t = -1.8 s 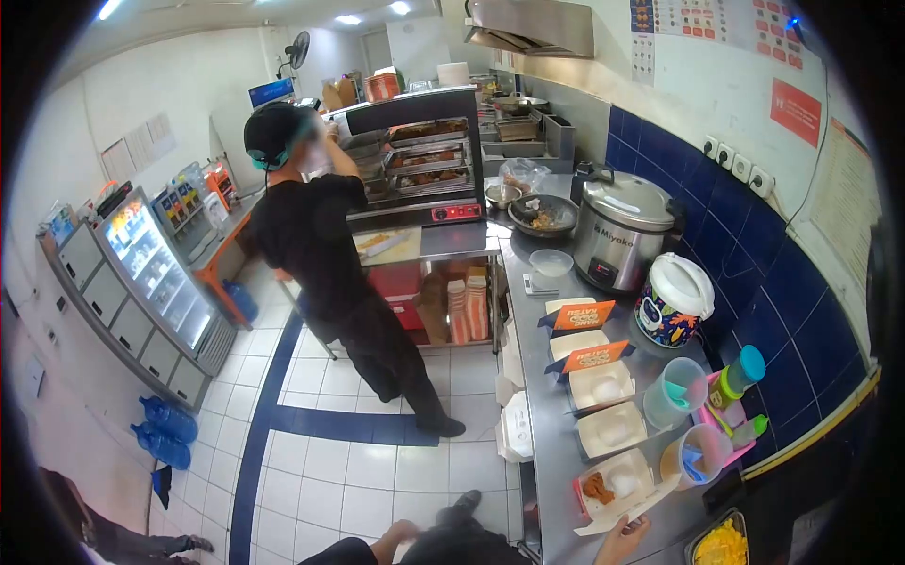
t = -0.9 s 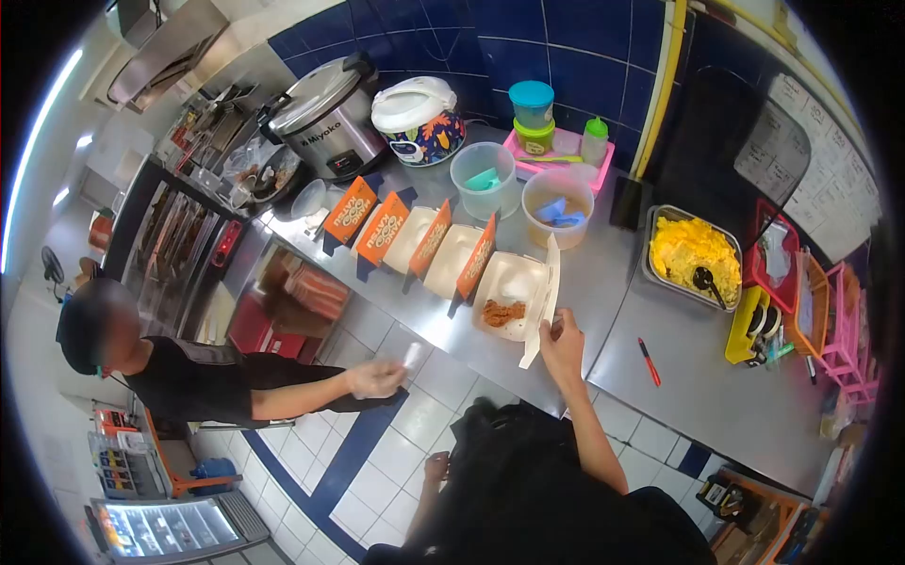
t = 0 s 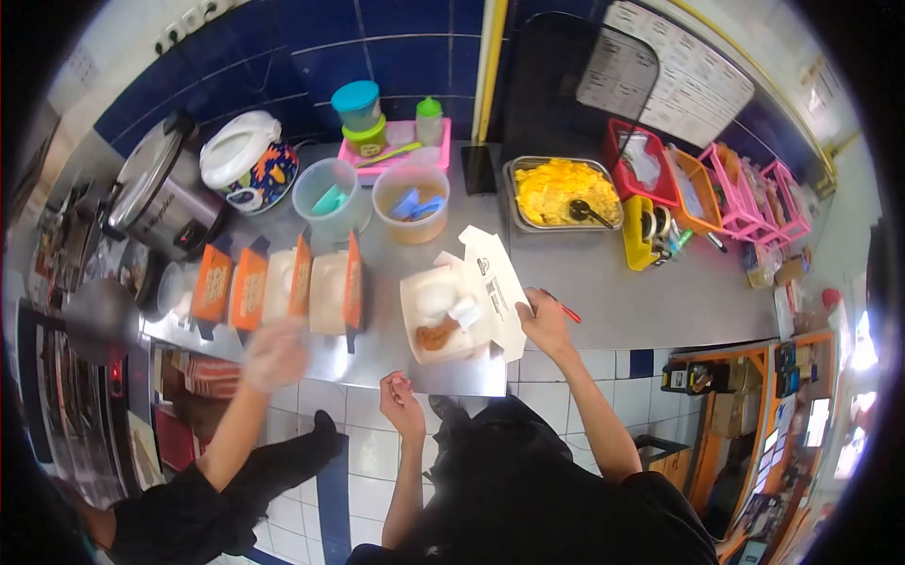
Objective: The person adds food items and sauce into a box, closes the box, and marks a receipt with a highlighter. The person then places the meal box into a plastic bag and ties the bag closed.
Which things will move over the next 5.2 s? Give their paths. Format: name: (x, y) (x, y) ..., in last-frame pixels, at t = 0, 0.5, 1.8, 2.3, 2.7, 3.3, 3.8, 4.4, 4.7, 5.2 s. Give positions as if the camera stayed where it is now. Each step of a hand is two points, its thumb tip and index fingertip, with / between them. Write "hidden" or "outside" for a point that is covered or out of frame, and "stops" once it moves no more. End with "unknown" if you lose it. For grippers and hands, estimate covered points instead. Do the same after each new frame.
white cardboard meal box: (455, 308) (567, 284) (584, 315) (586, 318) (610, 279) (600, 283) (600, 283) (600, 283) (600, 283) (603, 270)
small paper receipt: (465, 312) (584, 285) hidden hidden (570, 304) (614, 330) (615, 337) (608, 340) (609, 333) (610, 324)
left hand: (400, 377)/(406, 373) (586, 289)/(585, 273) (573, 295)/(562, 300) (576, 299)/(559, 303) (588, 290)/(573, 287) (630, 348)/(630, 342) (617, 334)/(613, 327) (601, 341)/(601, 327) (598, 319)/(593, 322) (597, 292)/(602, 301)
right hand: (522, 304)/(524, 303) (636, 249)/(639, 242) (625, 300)/(622, 303) (624, 307)/(624, 301) (638, 306)/(633, 311) (616, 336)/(611, 330) (623, 333)/(628, 328) (621, 338)/(624, 324) (614, 342)/(618, 323) (615, 339)/(619, 316)

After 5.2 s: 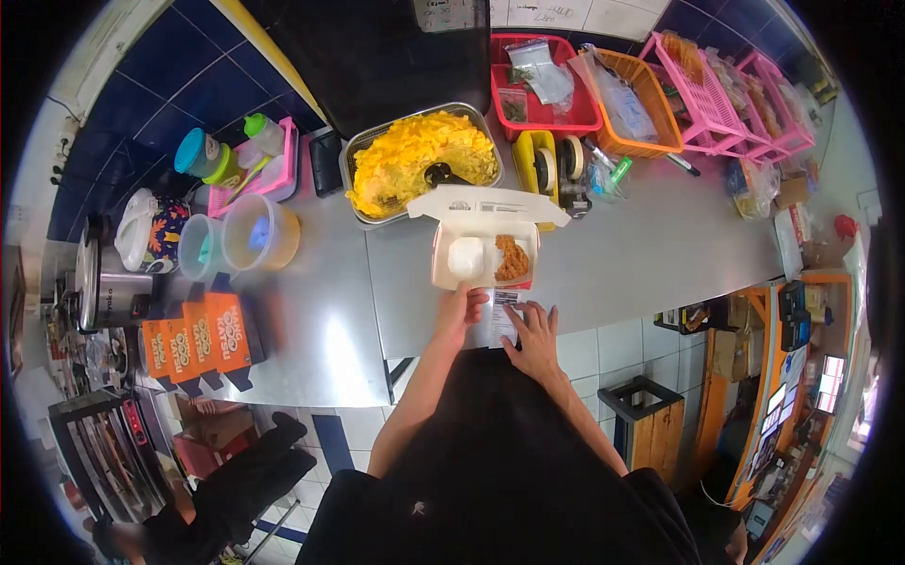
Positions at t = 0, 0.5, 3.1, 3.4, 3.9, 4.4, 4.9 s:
orange-brown sauce packet: hidden hidden hidden hidden (547, 246) (473, 234) (473, 234)
left hand: (468, 285)/(480, 293) (476, 293)/(486, 304) (652, 299)/(641, 307) (629, 322)/(621, 325) (457, 336)/(457, 333) (473, 276)/(461, 261) (465, 271)/(444, 254)
right hand: (507, 337)/(509, 307) (512, 324)/(518, 300) (817, 96)/(818, 93) (809, 114)/(806, 103) (595, 232)/(580, 215) (533, 279)/(531, 270) (542, 274)/(548, 271)

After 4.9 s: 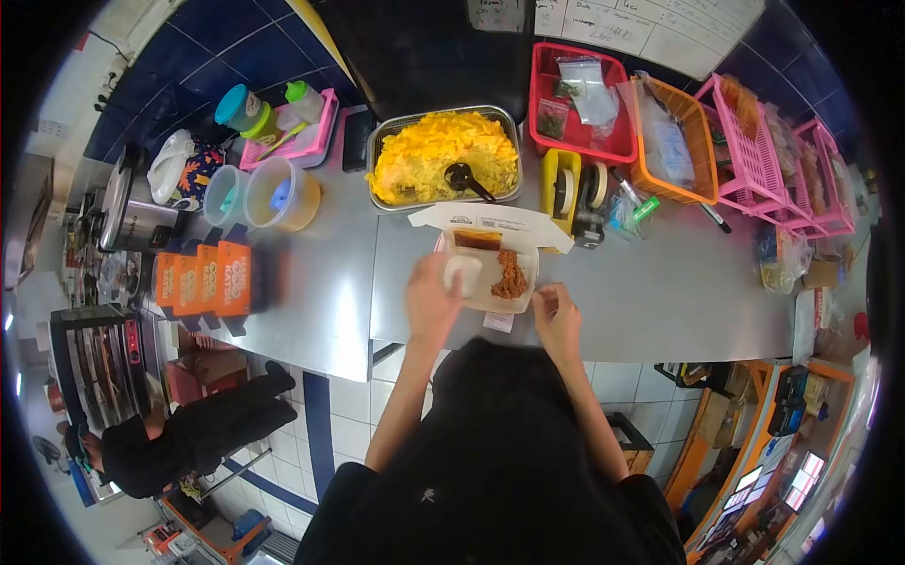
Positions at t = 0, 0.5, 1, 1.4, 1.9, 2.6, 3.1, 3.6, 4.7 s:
green sauce packet: (552, 119) (552, 119) (552, 119) (552, 119) (552, 119) (549, 116) (577, 108) (462, 252) (463, 244)
black serving scoop: (462, 178) (462, 178) (462, 178) (462, 178) (462, 178) (462, 178) (462, 178) (462, 178) (437, 140)
left hand: (458, 276)/(440, 255) (462, 324)/(458, 322) (491, 339)/(486, 323) (489, 343)/(485, 320) (494, 353)/(482, 315) (472, 352)/(462, 343) (459, 351)/(454, 341) (395, 238)/(395, 228) (429, 159)/(431, 147)
right hand: (533, 297)/(541, 295) (518, 329)/(517, 324) (505, 335)/(514, 329) (505, 342)/(511, 324) (506, 348)/(506, 327) (557, 116)/(563, 102) (586, 106)/(587, 102) (479, 250)/(477, 235) (523, 311)/(524, 307)

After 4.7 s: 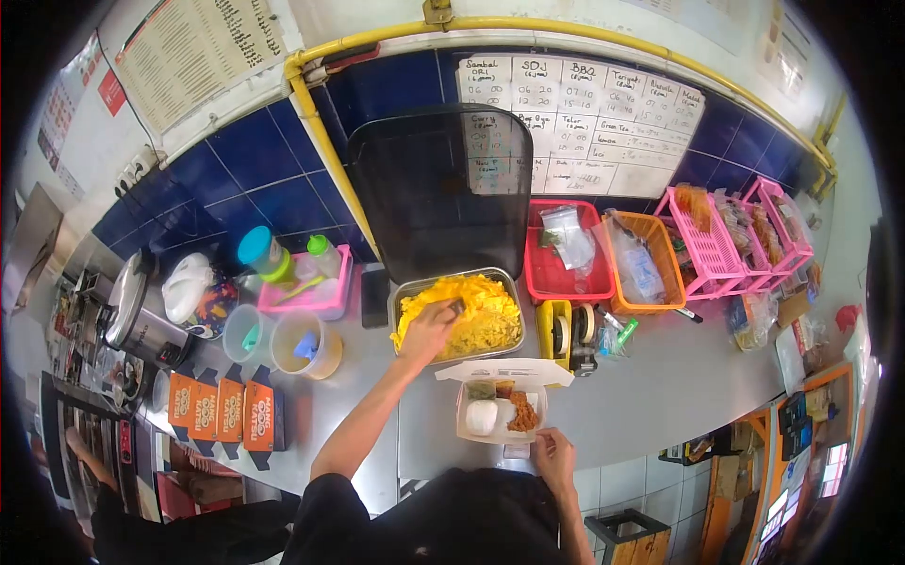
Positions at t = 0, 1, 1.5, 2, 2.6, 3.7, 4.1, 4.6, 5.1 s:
black serving scoop: (457, 307) (437, 313) (438, 323) (450, 320) (434, 331) (451, 338) (441, 327) (463, 341) (448, 338)
portion of scrambled egg: hidden hidden hidden hidden hidden (463, 352) (448, 327) (455, 335) (462, 343)
left hand: (452, 323)/(453, 312) (434, 329)/(431, 325) (434, 345)/(436, 337) (439, 343)/(445, 334) (429, 346)/(431, 337) (452, 345)/(449, 339) (429, 324)/(431, 320) (461, 346)/(458, 339) (444, 335)/(442, 335)
right hand: (540, 438)/(541, 434) (556, 439)/(554, 438) (557, 434)/(556, 433) (557, 430)/(554, 429) (565, 437)/(562, 437) (555, 430)/(554, 431) stops

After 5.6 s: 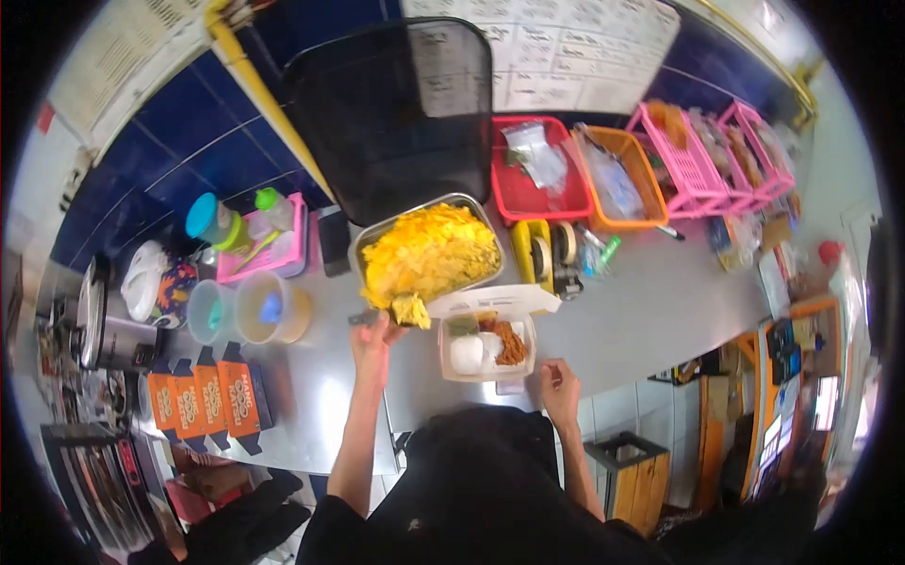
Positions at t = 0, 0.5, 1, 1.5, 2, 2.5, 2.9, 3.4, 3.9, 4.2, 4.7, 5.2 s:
black serving scoop: (399, 314) (491, 336) (487, 346) (400, 306) (403, 290) stops
portion of scrambled egg: (410, 309) (495, 349) stops
green highlighter: (608, 251) (608, 251) (608, 251) (608, 251) (608, 251) (608, 251) (608, 251) (609, 258) (638, 263) (641, 330) (523, 412) (464, 414)
green highlighter cap: hidden hidden hidden hidden hidden hidden hidden hidden hidden (637, 327) (602, 327) (573, 328)
left hand: (386, 315)/(394, 327) (490, 349)/(486, 346) (490, 363)/(485, 360) (400, 320)/(400, 327) (407, 371)/(414, 371) (547, 398)/(545, 391) (598, 352)/(597, 337) (608, 350)/(609, 335) (615, 347)/(615, 332) (639, 338)/(629, 324) (528, 403)/(531, 411) (473, 406)/(477, 408)
right hand: (546, 367)/(546, 365) (547, 366)/(548, 363) (523, 388)/(532, 382) (521, 395)/(533, 389) (611, 273)/(612, 271) (626, 246)/(632, 235) (615, 249)/(621, 237) (615, 261)/(615, 239) (640, 271)/(640, 258) (648, 334)/(647, 318) (577, 412)/(580, 420) (577, 335)/(577, 319)

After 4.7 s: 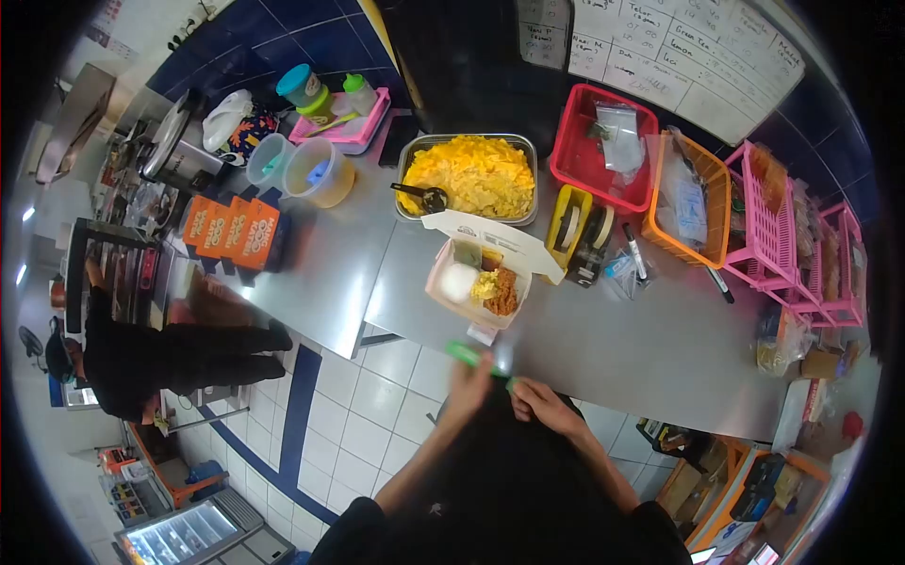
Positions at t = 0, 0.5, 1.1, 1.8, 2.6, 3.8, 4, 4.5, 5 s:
green highlighter: (468, 356) (420, 330) (416, 337) (438, 344) (464, 345) (452, 346) stops
green highlighter cap: (593, 326) (571, 314) stops
left hand: (475, 348)/(476, 360) (431, 326)/(437, 332) (431, 328)/(437, 331) (450, 343)/(449, 337) (476, 343)/(471, 337) (463, 345)/(458, 337) (468, 347)/(464, 338) (467, 348)/(461, 339) (462, 347)/(456, 338)
right hand: (516, 388)/(516, 399) (568, 322)/(577, 306) (480, 345)/(497, 343) (477, 344)/(492, 340) (478, 351)/(492, 330) stops

